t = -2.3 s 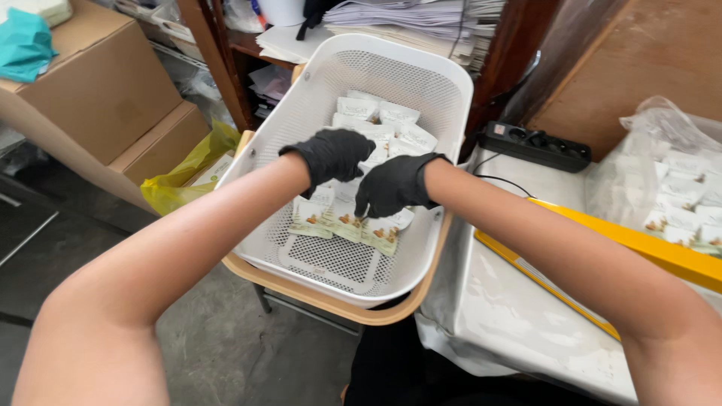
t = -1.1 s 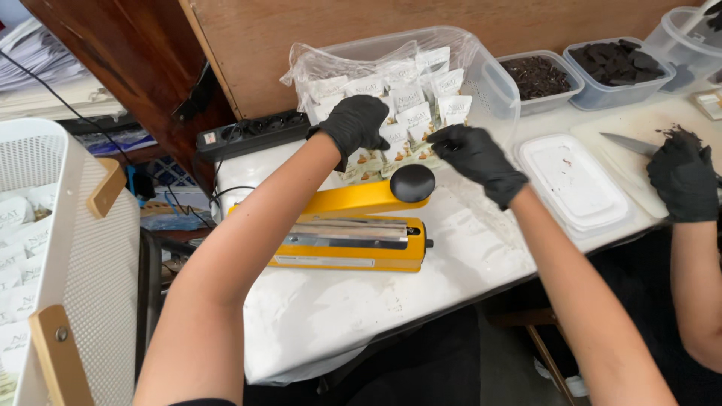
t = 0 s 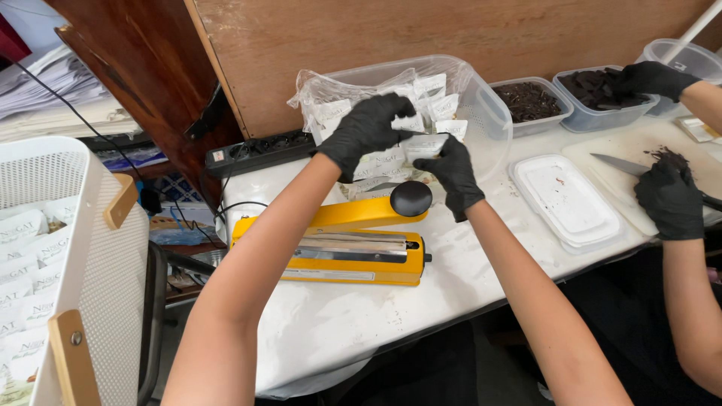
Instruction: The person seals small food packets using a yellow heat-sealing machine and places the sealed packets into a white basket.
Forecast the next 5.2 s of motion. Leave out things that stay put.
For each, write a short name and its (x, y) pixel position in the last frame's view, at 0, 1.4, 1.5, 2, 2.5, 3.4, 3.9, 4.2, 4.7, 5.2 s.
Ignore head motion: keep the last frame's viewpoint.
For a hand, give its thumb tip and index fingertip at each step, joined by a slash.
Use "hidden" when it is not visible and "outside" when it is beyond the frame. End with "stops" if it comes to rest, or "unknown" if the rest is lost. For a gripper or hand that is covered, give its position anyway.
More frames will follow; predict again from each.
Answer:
white nougat packet: (424, 152) (383, 279) (383, 278) (378, 277) (377, 285) (377, 283) (378, 292) (374, 292) (377, 286) (370, 271)
left hand: (414, 133)/(411, 112) (355, 265)/(349, 264) (357, 266)/(351, 264) (372, 264)/(361, 261) (361, 266)/(356, 264) (364, 265)/(361, 266) (363, 272)/(358, 278) (366, 268)/(363, 269) (358, 264)/(356, 266) (383, 270)/(376, 272)
right hand: (412, 164)/(427, 140) (396, 260)/(406, 254) (394, 261)/(403, 255) (382, 265)/(390, 254) (375, 269)/(386, 259) (394, 257)/(400, 256) (396, 267)/(403, 268) (393, 267)/(399, 269) (394, 262)/(400, 262) (465, 179)/(453, 190)

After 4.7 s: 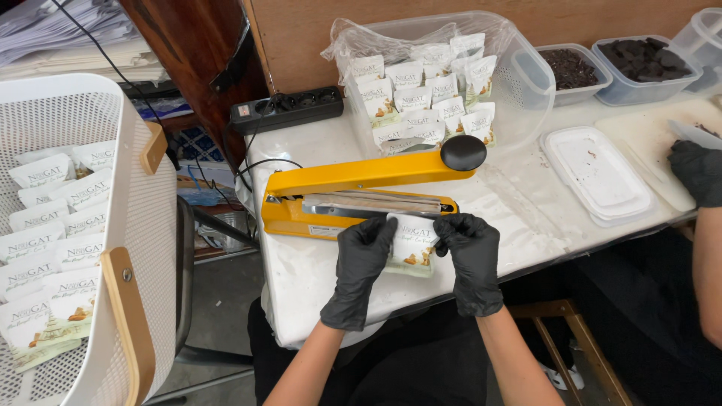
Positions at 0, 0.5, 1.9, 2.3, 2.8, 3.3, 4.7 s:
white nougat packet: (412, 245) (408, 228) stops
left hand: (393, 222)/(391, 224) (424, 227)/(412, 231) (412, 214)/(401, 226) (414, 216)/(401, 228) (413, 215)/(401, 225) (412, 215)/(400, 229) (412, 216)/(400, 221)
right hand: (432, 221)/(437, 222) (525, 132)/(510, 144) (422, 191)/(427, 175) (421, 197)/(419, 172) (425, 202)/(423, 180) (424, 191)/(422, 179) (423, 185)/(416, 184)

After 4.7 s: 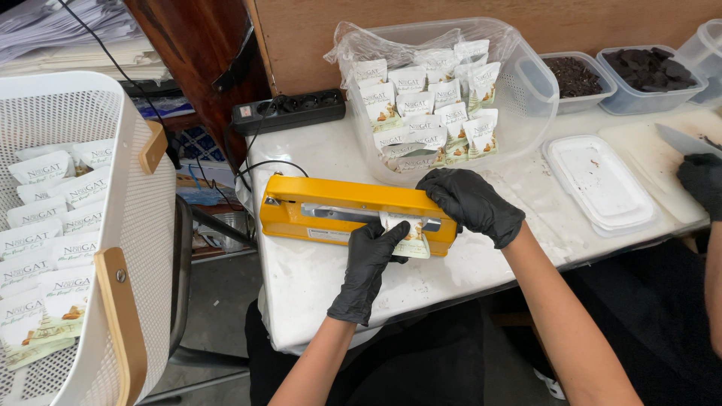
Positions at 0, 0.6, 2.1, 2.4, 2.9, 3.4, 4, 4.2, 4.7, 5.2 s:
white nougat packet: (405, 233) (406, 234) (407, 234) (406, 233) (407, 233) (406, 230) (421, 251) (418, 263) (415, 274) (410, 290)
left hand: (412, 220)/(400, 225) (412, 220)/(400, 230) (413, 219)/(399, 226) (411, 220)/(399, 228) (413, 220)/(400, 227) (413, 224)/(399, 228) (434, 259)/(419, 249) (436, 271)/(422, 257) (407, 284)/(404, 261) (376, 252)/(374, 265)
right hand: (425, 188)/(418, 187) (424, 188)/(417, 187) (427, 188)/(419, 187) (427, 188)/(419, 188) (426, 187)/(419, 184) (444, 128)/(427, 112) (433, 238)/(446, 212) (414, 243)/(419, 232) (433, 253)/(440, 247) (438, 249)/(444, 256)

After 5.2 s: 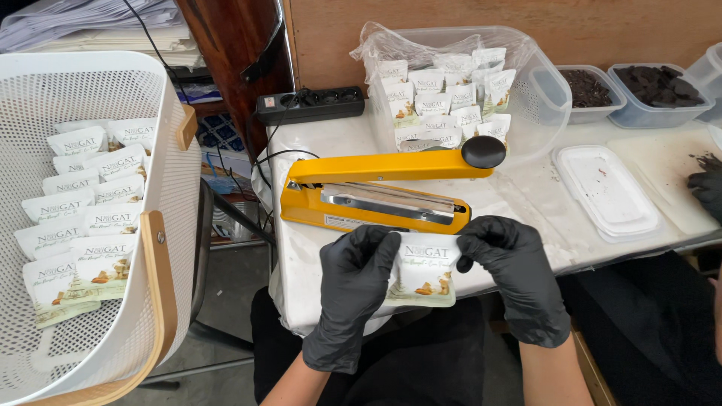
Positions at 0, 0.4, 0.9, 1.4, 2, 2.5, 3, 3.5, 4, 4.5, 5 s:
white nougat packet: (424, 270) (407, 264) (387, 248) (393, 263) (377, 258) (385, 266) (387, 265) (377, 259) (321, 255) (28, 283) (109, 255)
left hand: (396, 232)/(393, 243) (373, 232)/(373, 239) (393, 256)/(382, 245) (398, 267)/(397, 248) (399, 260)/(401, 250) (371, 262)/(399, 252) (378, 250)/(399, 252) (360, 261)/(384, 247) (322, 233)/(318, 229) (74, 237)/(62, 250) (121, 242)/(122, 234)
right hand: (451, 235)/(457, 241) (436, 250)/(439, 235) (427, 244)/(432, 238) (396, 253)/(399, 249) (396, 256)/(397, 252) (418, 273)/(400, 259) (421, 270)/(408, 257) (390, 297)/(385, 257) (345, 238)/(349, 232) (160, 221)/(172, 221) (141, 246)/(139, 237)

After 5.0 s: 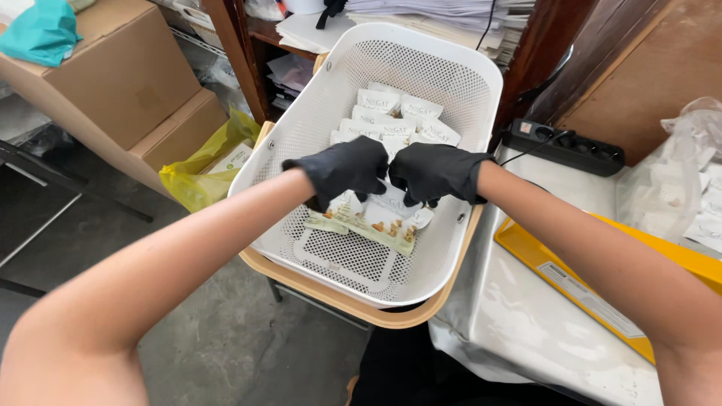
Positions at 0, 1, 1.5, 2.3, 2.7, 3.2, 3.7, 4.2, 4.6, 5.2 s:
white nougat packet: (390, 203) (404, 230) (405, 229) (433, 263) hidden hidden hidden hidden hidden hidden
left hand: (380, 191)/(381, 185) (401, 249)/(414, 190) (405, 244)/(413, 185) (523, 185)/(506, 175) outside outside outside outside outside outside/(711, 323)
right hand: (409, 207)/(409, 198) (428, 253)/(398, 245) (422, 252)/(398, 240) (564, 255)/(561, 232) outside outside outside outside outside (705, 332)/outside

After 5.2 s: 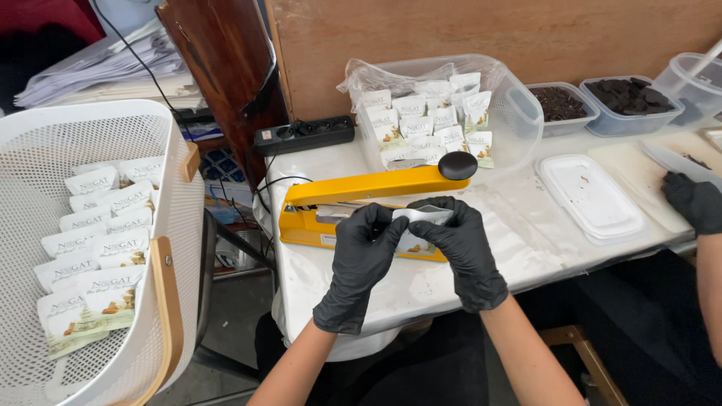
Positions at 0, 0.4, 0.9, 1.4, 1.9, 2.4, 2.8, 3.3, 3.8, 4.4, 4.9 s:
white nougat packet: (417, 230) (408, 232) (416, 236) (416, 252) (407, 251) (413, 249) (407, 256) (409, 257) (409, 257) (407, 256) (403, 257)
left hand: (403, 219)/(393, 220) (393, 211)/(386, 220) (403, 218)/(398, 220) (400, 230)/(396, 235) (387, 225)/(380, 226) (414, 244)/(405, 225) (419, 241)/(405, 235) (399, 234)/(386, 249) (395, 235)/(389, 239) (377, 224)/(392, 237) (387, 236)/(384, 236)
right hand: (400, 226)/(414, 204) (405, 218)/(413, 209) (398, 223)/(409, 210) (407, 240)/(416, 224) (404, 237)/(413, 219) (415, 237)/(426, 220) (405, 244)/(417, 224) (410, 242)/(419, 225) (402, 235)/(411, 222) (427, 237)/(430, 235) (411, 228)/(416, 226)

